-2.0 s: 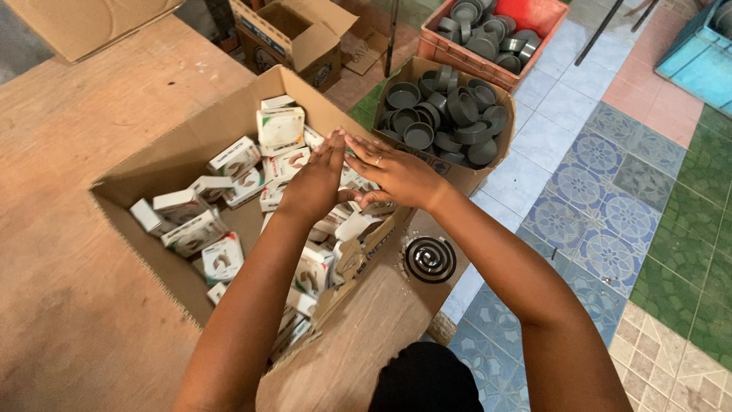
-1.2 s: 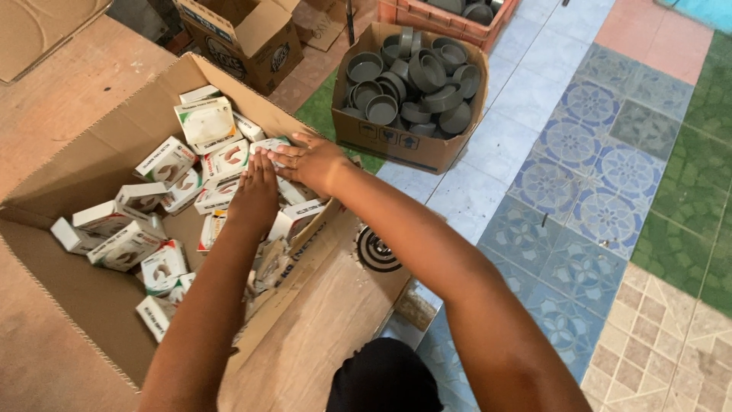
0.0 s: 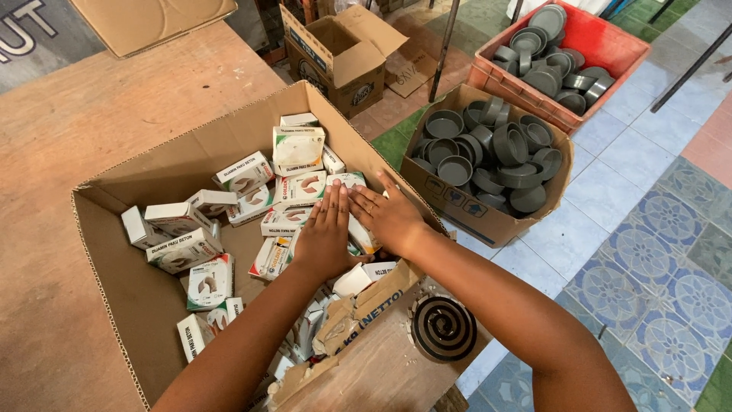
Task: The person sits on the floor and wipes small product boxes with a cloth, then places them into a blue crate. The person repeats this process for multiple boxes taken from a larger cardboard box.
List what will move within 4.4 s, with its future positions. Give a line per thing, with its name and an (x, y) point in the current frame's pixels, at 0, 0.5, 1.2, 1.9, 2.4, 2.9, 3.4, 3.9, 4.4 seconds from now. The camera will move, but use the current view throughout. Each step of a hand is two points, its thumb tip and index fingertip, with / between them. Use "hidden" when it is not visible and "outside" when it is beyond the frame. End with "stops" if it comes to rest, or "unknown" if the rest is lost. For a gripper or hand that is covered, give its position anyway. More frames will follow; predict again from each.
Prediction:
small white cable clip box: (359, 232) (361, 236) (359, 236) (320, 247) (142, 406) outside outside outside outside
left hand: (375, 265)/(343, 192) (358, 272)/(344, 200) (352, 266)/(344, 208) (300, 309)/(286, 225) outside outside outside outside outside
right hand: (378, 249)/(350, 204) (380, 252)/(352, 208) (380, 244)/(357, 199) (320, 315)/(293, 228) outside outside outside outside outside

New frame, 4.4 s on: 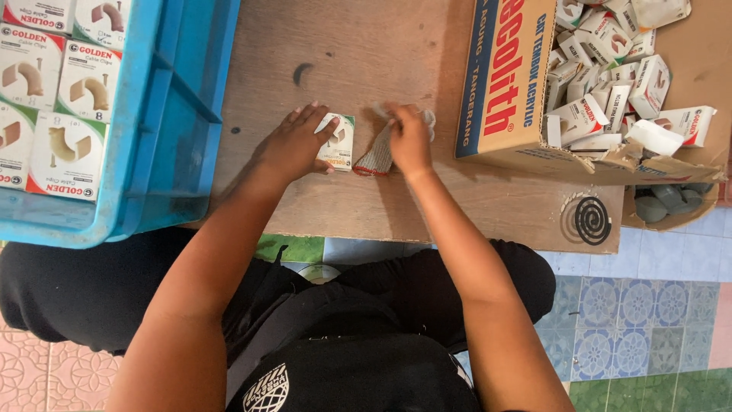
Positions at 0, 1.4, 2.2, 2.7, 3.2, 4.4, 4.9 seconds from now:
grey cloth glove with red cuff: (383, 145) (389, 132) (392, 132) (392, 126) (387, 125) (382, 128) (380, 126)
left hand: (331, 169)/(336, 125) (331, 163)/(333, 113) (332, 165)/(326, 118) (327, 163)/(314, 96) (329, 164)/(316, 98) (330, 177)/(322, 114) (328, 184)/(322, 115)
right hand: (394, 120)/(386, 102) (327, 180)/(336, 142) (317, 187)/(338, 144) (315, 166)/(331, 127) (313, 159)/(319, 118) (342, 188)/(332, 167) (331, 188)/(322, 164)

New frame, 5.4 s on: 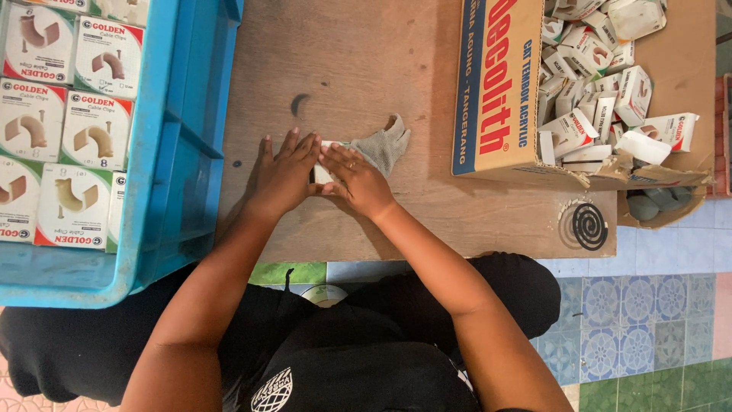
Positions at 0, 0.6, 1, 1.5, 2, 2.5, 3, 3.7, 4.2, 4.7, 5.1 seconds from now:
right hand: (321, 190)/(319, 158) (315, 181)/(318, 145) (312, 180)/(318, 143) (310, 192)/(316, 154) (320, 209)/(324, 163) (331, 212)/(329, 178) (339, 212)/(335, 193) (315, 208)/(314, 180) (318, 205)/(320, 178) (317, 214)/(316, 184) (311, 204)/(313, 171)

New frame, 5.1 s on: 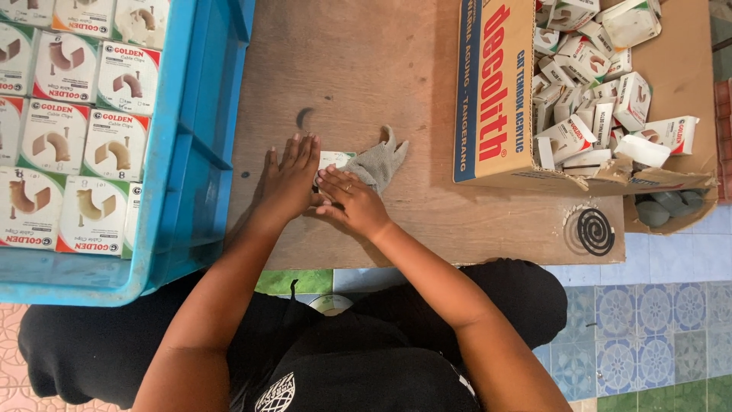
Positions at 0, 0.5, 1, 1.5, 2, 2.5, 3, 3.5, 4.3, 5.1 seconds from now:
small white cable clip box: (334, 168) (329, 175) (334, 177) (335, 178) (340, 150) (343, 167) (338, 169) (337, 169) stops
left hand: (325, 201)/(316, 139) (328, 201)/(319, 140) (330, 201)/(324, 147) (332, 200)/(326, 150) (335, 169)/(338, 138) (332, 178)/(338, 173) (335, 209)/(331, 198) (334, 200)/(333, 163) (329, 199)/(330, 170) (326, 200)/(320, 143)
right hand: (315, 212)/(317, 181) (327, 191)/(332, 160) (335, 186)/(341, 157) (336, 160)/(341, 144) (358, 158)/(354, 138) (367, 186)/(353, 176) (366, 187)/(349, 173) (361, 190)/(342, 178) (326, 200)/(338, 163) (314, 223)/(322, 172)

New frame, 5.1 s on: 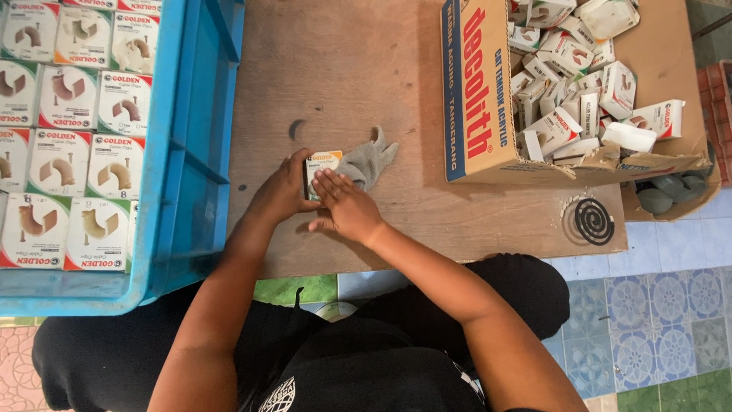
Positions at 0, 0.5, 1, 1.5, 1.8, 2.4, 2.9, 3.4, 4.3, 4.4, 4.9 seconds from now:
left hand: (319, 207)/(309, 153) (321, 206)/(303, 140) (314, 213)/(308, 142) (317, 210)/(309, 149) (318, 210)/(308, 149) (324, 208)/(305, 149) (322, 205)/(304, 150) (313, 204)/(307, 150) (326, 202)/(299, 142) (327, 204)/(303, 142) (326, 203)/(309, 145)
right hand: (308, 231)/(313, 181) (305, 189)/(311, 154) (302, 213)/(307, 170) (314, 234)/(309, 194) (317, 213)/(322, 170) (307, 195)/(311, 156) (304, 189)/(312, 151) (302, 205)/(309, 170) (309, 201)/(311, 167) (322, 186)/(324, 155) (324, 213)/(326, 177)

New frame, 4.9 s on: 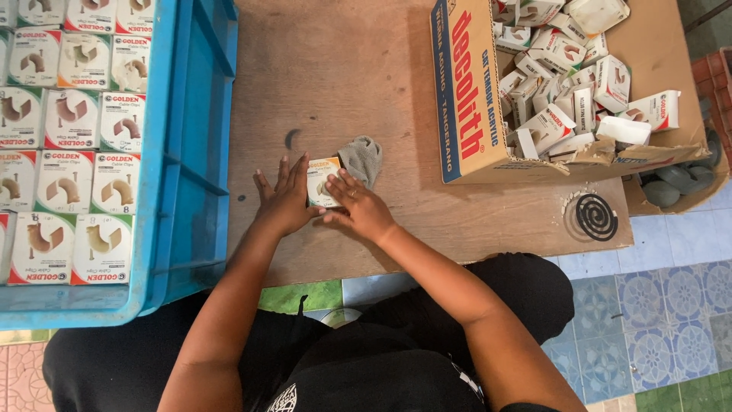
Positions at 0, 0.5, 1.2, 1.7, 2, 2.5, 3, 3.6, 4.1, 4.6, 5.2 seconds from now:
small white cable clip box: (324, 182) (325, 184) (320, 166) (314, 169) (317, 179) (317, 182) (311, 173) stops
grey cloth glove with red cuff: (360, 160) (364, 154) (362, 160) (362, 160) (362, 160) (362, 160) (362, 160) (353, 161) (351, 161) (344, 160) (345, 158)
left hand: (324, 210)/(305, 154) (325, 212)/(308, 155) (313, 190)/(317, 158) (318, 186)/(321, 184) (323, 202)/(326, 190) (331, 211)/(326, 187) (313, 200)/(319, 177) (315, 200)/(300, 154) (314, 202)/(289, 152) (306, 201)/(281, 147) (312, 201)/(284, 143)
right hand: (323, 219)/(324, 184) (331, 171)/(338, 145) (329, 176)/(322, 159) (337, 197)/(330, 194) (339, 195)/(330, 193) (338, 200)/(328, 196) (310, 204)/(321, 186) (318, 209)/(325, 198) (319, 194)/(314, 188) (299, 190)/(300, 188) (314, 193)/(308, 191)

